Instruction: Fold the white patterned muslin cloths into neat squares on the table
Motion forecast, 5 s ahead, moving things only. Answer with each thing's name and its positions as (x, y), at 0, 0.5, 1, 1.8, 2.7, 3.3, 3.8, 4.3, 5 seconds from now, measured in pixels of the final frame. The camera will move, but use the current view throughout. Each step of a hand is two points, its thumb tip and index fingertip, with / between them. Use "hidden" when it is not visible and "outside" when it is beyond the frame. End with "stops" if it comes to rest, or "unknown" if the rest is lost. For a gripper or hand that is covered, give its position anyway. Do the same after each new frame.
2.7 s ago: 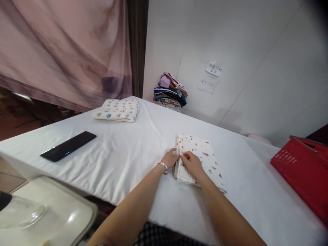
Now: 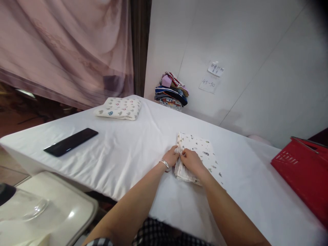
left hand: (179, 154)/(178, 147) (178, 154)/(178, 147) (178, 154)/(178, 147) (181, 156)/(178, 147) (179, 156)/(177, 147) (181, 158)/(178, 147) (182, 157)/(178, 147) (182, 156)/(177, 148) (180, 157)/(180, 157)
right hand: (183, 156)/(182, 156) (186, 158)/(183, 155) (186, 157)/(183, 152) (183, 158)/(182, 151) (186, 157)/(185, 149) (184, 158)/(184, 148) (181, 154)/(184, 146) (187, 154)/(188, 142) (185, 155)/(186, 143)

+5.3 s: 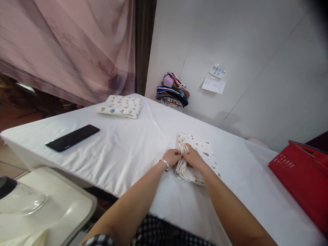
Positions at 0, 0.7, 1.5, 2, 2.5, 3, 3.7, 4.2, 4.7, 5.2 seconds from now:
left hand: (180, 157)/(182, 157) (179, 157)/(181, 156) (180, 158)/(180, 151) (181, 153)/(179, 149) (186, 154)/(179, 150) (186, 156)/(179, 156) (184, 155)/(178, 158) (183, 156)/(178, 158) stops
right hand: (184, 154)/(186, 143) (184, 156)/(185, 145) (184, 157)/(183, 143) (182, 156)/(181, 143) (184, 161)/(189, 145) (187, 162)/(186, 158) (187, 165)/(183, 162) (213, 170)/(215, 162) (217, 174)/(220, 166) (208, 163)/(208, 154)

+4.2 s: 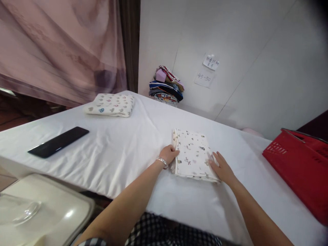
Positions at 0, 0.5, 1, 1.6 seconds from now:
right hand: (209, 163)/(211, 155) (213, 167)/(215, 159) (204, 157)/(203, 148) (186, 140)/(188, 133)

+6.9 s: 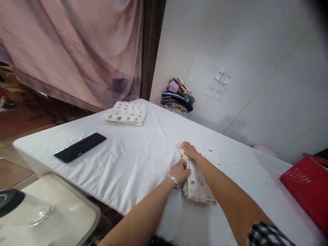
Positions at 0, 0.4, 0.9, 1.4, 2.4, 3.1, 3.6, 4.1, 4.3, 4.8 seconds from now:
white muslin cloth with small scattered prints: (201, 174) (203, 174) (203, 174) (206, 175) (204, 189) (205, 190) (207, 189) (202, 185) (202, 185) (204, 186)
left hand: (188, 171)/(186, 168) (188, 169)/(186, 168) (187, 169)/(184, 168) (187, 166)/(182, 164) (185, 173)/(180, 171) (184, 175)/(181, 172) (186, 175)/(181, 169) (186, 176)/(183, 172) (186, 176)/(181, 169) (186, 176)/(183, 171)
right hand: (183, 146)/(183, 143) (183, 155)/(183, 149) (211, 180)/(207, 172) (233, 196)/(229, 186) (198, 163)/(196, 153) (193, 154)/(190, 153) unknown

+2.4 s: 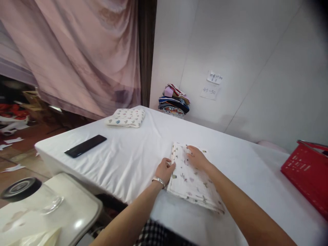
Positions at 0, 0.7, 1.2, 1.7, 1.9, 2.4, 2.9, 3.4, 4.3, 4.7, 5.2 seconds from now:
left hand: (174, 163)/(171, 163) (174, 166)/(172, 164) (175, 166)/(172, 161) (175, 166)/(173, 164) (176, 166)/(172, 162) (175, 166)/(174, 163) (176, 166)/(174, 167) (175, 166)/(174, 169) (174, 167)/(174, 170) (175, 165)/(173, 168) (180, 154)/(175, 154)
right hand: (188, 155)/(187, 147) (185, 149)/(182, 148) unknown

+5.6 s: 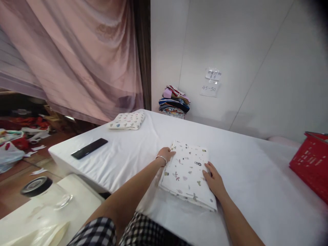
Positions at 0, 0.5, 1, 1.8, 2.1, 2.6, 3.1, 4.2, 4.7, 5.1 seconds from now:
left hand: (175, 152)/(171, 155) (174, 152)/(171, 156) (176, 150)/(171, 153) (176, 145)/(173, 149) (179, 142)/(174, 144) (178, 140)/(174, 143) (177, 138)/(174, 142) (177, 141)/(172, 145) (176, 150)/(171, 153) (175, 148)/(169, 153)

